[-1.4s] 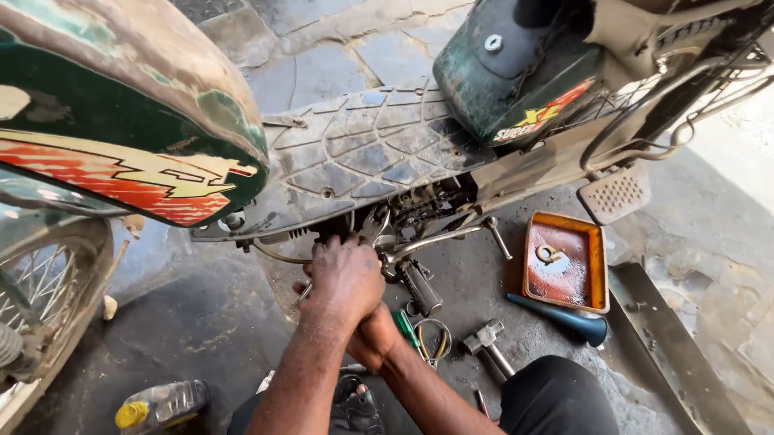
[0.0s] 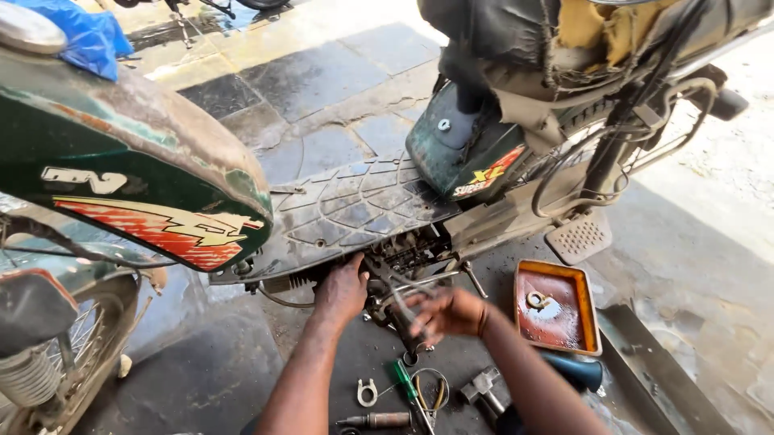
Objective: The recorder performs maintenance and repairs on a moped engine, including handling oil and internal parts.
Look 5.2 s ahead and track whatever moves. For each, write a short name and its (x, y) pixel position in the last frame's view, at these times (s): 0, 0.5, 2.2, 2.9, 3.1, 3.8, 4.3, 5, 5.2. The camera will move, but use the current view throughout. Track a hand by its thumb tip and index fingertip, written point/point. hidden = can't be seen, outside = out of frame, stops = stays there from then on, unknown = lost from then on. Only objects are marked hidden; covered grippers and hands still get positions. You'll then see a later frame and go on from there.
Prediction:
metal pliers: (399, 294) (388, 335) (445, 334) (438, 346) (429, 349) (406, 351) (414, 358) (417, 364) (404, 363)
left hand: (366, 278)/(357, 257) (370, 271)/(371, 250) (359, 255)/(348, 245) (329, 267)/(341, 245) (328, 266)/(336, 244) (344, 268)/(335, 266) (356, 253)/(344, 264) (350, 257)/(347, 275) (348, 251)/(337, 257)
right hand: (423, 306)/(400, 311) (404, 364)/(405, 339) (424, 346)/(427, 337) (427, 343)/(423, 344) (417, 338)/(413, 340) (402, 340)/(396, 345) (410, 349)/(410, 355) (411, 365)/(412, 372) (399, 375)/(400, 389)

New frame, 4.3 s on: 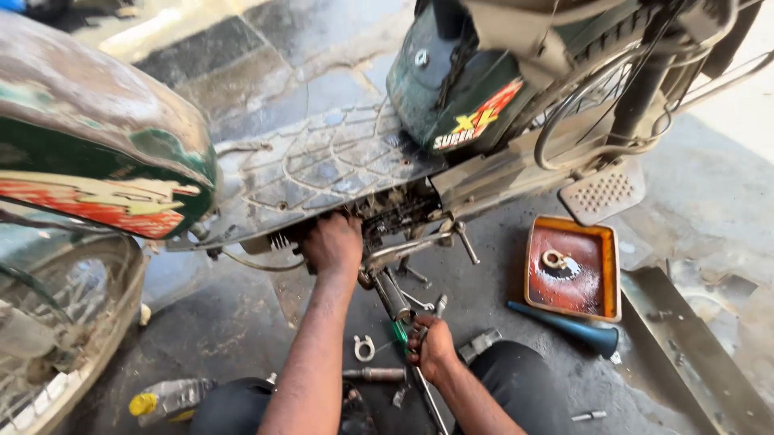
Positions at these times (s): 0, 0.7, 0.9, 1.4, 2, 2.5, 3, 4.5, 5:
metal pliers: (437, 313) (439, 324) (425, 323) (410, 351) stops
left hand: (355, 217)/(343, 227) (353, 218)/(352, 237) (346, 214)/(337, 219) (345, 249)/(354, 220) (332, 239)/(349, 220) (323, 231)/(339, 211) (344, 225)/(329, 228) (341, 226)/(347, 194) (338, 224)/(335, 214)
right hand: (419, 318)/(418, 324) (424, 330)/(424, 337) (410, 339)/(411, 353) (395, 311)/(412, 301) (382, 286)/(397, 296) (377, 280)/(391, 289) (379, 276)/(392, 284) (382, 277)/(392, 280) (386, 278)/(395, 282)

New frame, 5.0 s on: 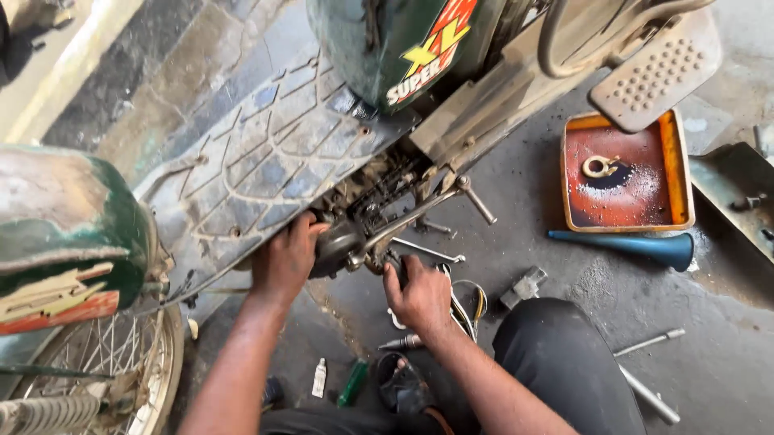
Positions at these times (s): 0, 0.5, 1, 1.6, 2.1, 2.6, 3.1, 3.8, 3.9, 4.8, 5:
left hand: (314, 221)/(309, 210) (291, 242)/(320, 217) (318, 222)/(304, 214) (313, 211)/(308, 231) (310, 210)/(299, 233) (292, 236)/(288, 239) (290, 243)/(289, 218) (304, 228)/(307, 214) (310, 227)/(311, 214) (327, 209)/(317, 221) (325, 200)/(315, 213)

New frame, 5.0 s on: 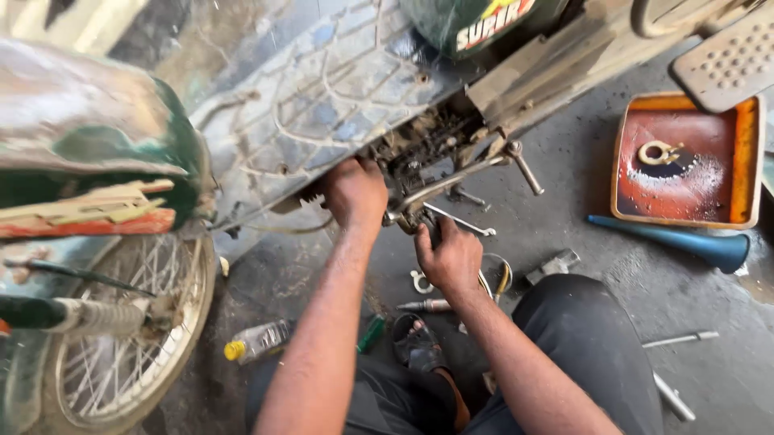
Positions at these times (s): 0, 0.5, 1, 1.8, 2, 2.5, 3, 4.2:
left hand: (371, 160)/(358, 172) (361, 182)/(351, 167) (372, 185)/(362, 159) (396, 157)/(399, 134) (390, 162)/(387, 148) (379, 158)/(376, 163) (367, 165)/(353, 155) (376, 165)/(376, 181)

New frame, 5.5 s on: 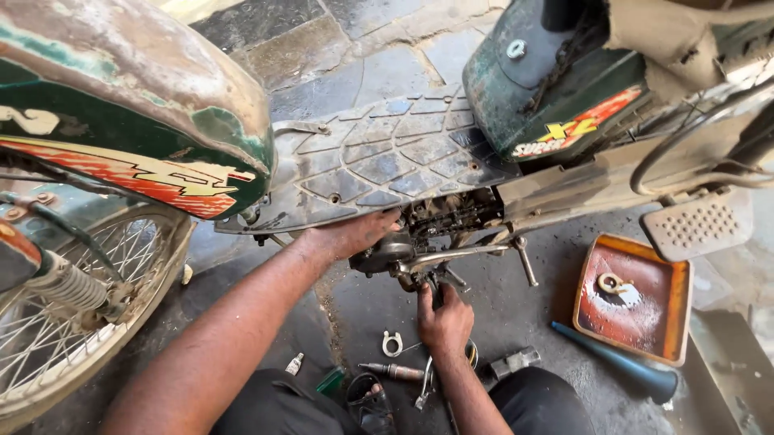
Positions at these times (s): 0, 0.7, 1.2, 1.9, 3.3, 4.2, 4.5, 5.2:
left hand: (380, 229)/(395, 207) (405, 226)/(389, 215) (410, 241)/(412, 234) (405, 224)/(388, 208) (403, 225)/(390, 233) (411, 225)/(393, 205) (399, 212)/(388, 216) (410, 220)/(389, 229)
right hand: (426, 285)/(440, 284) (427, 288)/(440, 292) (424, 297)/(437, 302) (426, 289)/(437, 294) stops

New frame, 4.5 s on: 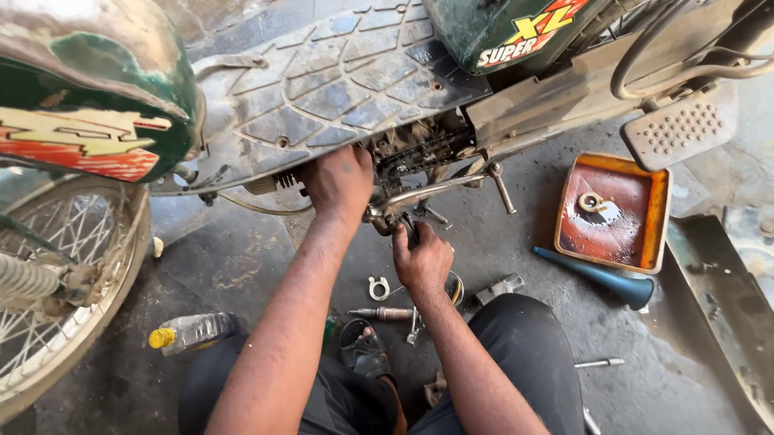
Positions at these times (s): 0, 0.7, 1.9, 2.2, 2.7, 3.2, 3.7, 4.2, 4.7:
blue plastic funnel: (601, 277) (601, 277) (598, 280) (600, 276) (576, 242) (517, 159) (418, 143) (418, 89) (417, 83)
clear oil bottle with yellow cap: (195, 332) (195, 332) (195, 332) (195, 332) (195, 332) (195, 332) (195, 332) (202, 338) (159, 370)
left hand: (363, 149)/(352, 154) (373, 155)/(352, 168) (253, 353)/(246, 340) (285, 391)/(273, 373) (302, 424)/(272, 417) (312, 421)/(300, 412) outside/(277, 434) (175, 339)/(143, 345) (99, 415)/(88, 401)
right hand: (400, 227)/(415, 229) (401, 225)/(416, 228) (622, 297)/(641, 304) (632, 300)/(642, 300) unknown

